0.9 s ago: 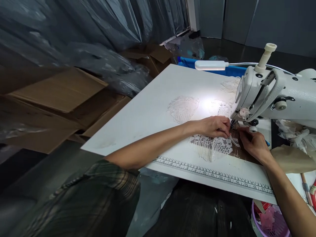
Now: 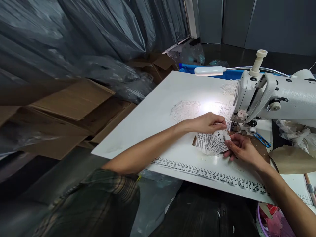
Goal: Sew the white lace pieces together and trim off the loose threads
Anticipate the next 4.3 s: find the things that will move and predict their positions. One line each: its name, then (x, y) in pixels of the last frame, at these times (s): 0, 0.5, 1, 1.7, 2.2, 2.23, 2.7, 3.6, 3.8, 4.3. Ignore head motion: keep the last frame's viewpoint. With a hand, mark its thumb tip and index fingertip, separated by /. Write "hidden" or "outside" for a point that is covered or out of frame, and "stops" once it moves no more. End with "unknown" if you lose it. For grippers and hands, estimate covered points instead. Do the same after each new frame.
white lace piece: (213, 141) (220, 135) (220, 135) (220, 135) (220, 134) (220, 134) (220, 134) (221, 134) (221, 133) (221, 129)
left hand: (227, 128)/(224, 131) (221, 138)/(221, 137) (227, 141)/(222, 144) (226, 143)/(223, 145) (226, 142)/(224, 145) (226, 142)/(224, 145) (226, 143)/(223, 145) (227, 143)/(227, 135) (227, 143)/(228, 135) (227, 135)/(229, 133)
right hand: (219, 140)/(225, 143) (236, 135)/(230, 131) (234, 138)/(228, 130) (236, 138)/(229, 133) (238, 138)/(230, 131) (239, 137)/(231, 131) (240, 141)/(231, 136) (237, 147)/(226, 142) (237, 147)/(227, 142) (236, 146)/(228, 139)

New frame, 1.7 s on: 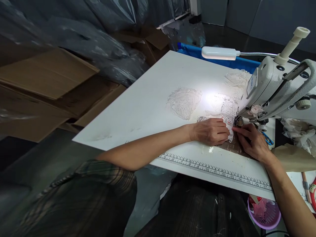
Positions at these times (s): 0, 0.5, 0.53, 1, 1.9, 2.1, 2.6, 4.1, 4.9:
white lace piece: (222, 129) (222, 128) (222, 128) (222, 128) (223, 128) (223, 127) (223, 123) stops
left hand: (228, 138)/(224, 140) (228, 137)/(225, 140) (228, 137)/(225, 140) (228, 138)/(225, 139) (229, 138)/(229, 130) (229, 138)/(230, 130) (229, 130)/(230, 127) stops
right hand: (238, 134)/(231, 128) (241, 134)/(232, 126) (242, 133)/(233, 126) (243, 137)/(233, 131) (239, 143)/(228, 137) (238, 142)/(228, 137) (238, 142)/(229, 134) (239, 139)/(229, 133) (238, 138)/(230, 132)

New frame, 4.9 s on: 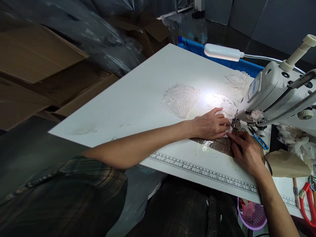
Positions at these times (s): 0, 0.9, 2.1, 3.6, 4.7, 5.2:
blue thread snips: (260, 140) (260, 140) (260, 140) hidden (236, 140) (268, 131)
white lace piece: (222, 123) (222, 121) (222, 119) (221, 107) stops
left hand: (227, 132)/(228, 130) (231, 128)/(227, 124) (227, 129)/(227, 130) (228, 124)/(235, 114) (230, 129)/(234, 119) (228, 120)/(228, 121)
right hand: (234, 141)/(226, 134) (236, 137)/(231, 128) (233, 139)/(228, 132) (233, 126)/(237, 129) (236, 138)/(234, 137) (238, 136)/(231, 130)

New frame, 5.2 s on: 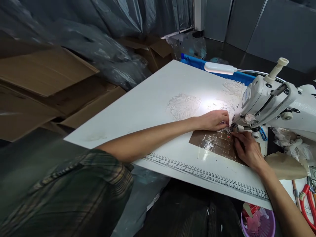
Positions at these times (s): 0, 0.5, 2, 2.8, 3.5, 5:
white lace piece: (222, 114) (222, 121) (221, 118) (222, 118) (221, 116) (222, 112)
left hand: (226, 125)/(226, 126) (221, 135)/(220, 133) (228, 132)/(224, 135) (227, 133)/(224, 135) (225, 135)/(224, 135) (225, 127)/(231, 129)
right hand: (236, 140)/(230, 134) (234, 141)/(229, 134) (238, 140)/(229, 133) (240, 136)/(233, 132) (235, 141)/(228, 134) (242, 134)/(239, 133)

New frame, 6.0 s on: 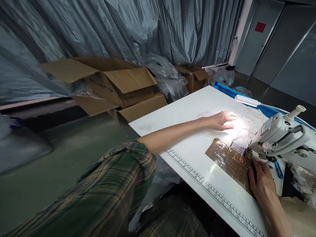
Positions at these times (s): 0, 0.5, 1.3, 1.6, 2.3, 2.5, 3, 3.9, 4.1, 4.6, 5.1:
white lace piece: hidden (209, 122) (218, 161) (218, 159) (231, 180) (229, 165) (234, 161) (231, 160) stops
left hand: (233, 127)/(238, 122) (210, 130)/(206, 128) (219, 145)/(218, 145) (220, 142)/(217, 145) (242, 172)/(247, 176) (238, 143)/(242, 143) (236, 162)/(239, 160) (236, 165)/(235, 167) (237, 165)/(235, 167) (237, 166)/(235, 167) (236, 168)/(237, 167)
right hand: (250, 166)/(250, 158) (251, 165)/(250, 160) (251, 166)/(251, 160) (251, 165)/(251, 158) (235, 185)/(232, 181) (238, 171)/(235, 173) (244, 161)/(243, 166) (254, 163)/(250, 163) (249, 166)/(243, 160) (245, 168)/(239, 159) (251, 167)/(243, 159)

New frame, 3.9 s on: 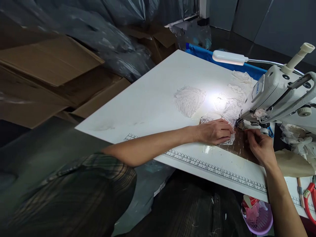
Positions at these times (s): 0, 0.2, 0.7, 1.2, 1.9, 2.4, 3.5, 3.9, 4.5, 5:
white lace piece: (223, 134) (224, 133) (224, 133) (223, 133) (224, 133) (224, 134) (225, 128) (226, 128) (226, 125) (227, 122)
left hand: (229, 137)/(228, 139) (229, 137)/(228, 139) (230, 138)/(228, 139) (229, 141)/(230, 139) (230, 136)/(230, 133) (229, 135)/(230, 132) (230, 131)/(235, 130) (230, 130)/(235, 129) (230, 128)/(236, 127) (232, 122)/(234, 118)
right hand: (246, 132)/(242, 132) (241, 135)/(235, 131) (238, 138)/(231, 131) (243, 136)/(235, 130) (238, 146)/(228, 139) (237, 146)/(228, 138) (237, 142)/(229, 134) (237, 142)/(229, 134) (236, 140)/(230, 131) (243, 136)/(240, 126)

